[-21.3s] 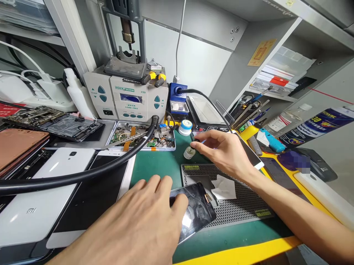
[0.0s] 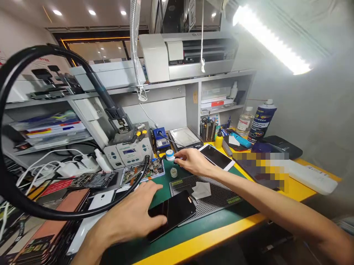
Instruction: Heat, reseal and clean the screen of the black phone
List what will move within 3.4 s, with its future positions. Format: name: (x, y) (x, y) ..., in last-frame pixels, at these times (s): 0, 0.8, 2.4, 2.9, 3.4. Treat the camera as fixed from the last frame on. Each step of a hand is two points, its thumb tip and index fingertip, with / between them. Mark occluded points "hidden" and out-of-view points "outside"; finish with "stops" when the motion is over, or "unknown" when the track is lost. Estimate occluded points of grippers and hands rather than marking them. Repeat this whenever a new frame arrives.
left hand: (162, 215)/(164, 188) (174, 176)/(170, 171) stops
right hand: (173, 160)/(174, 159) (169, 167)/(169, 162) (166, 170)/(165, 165) (172, 175)/(170, 170) (172, 173)/(170, 166)

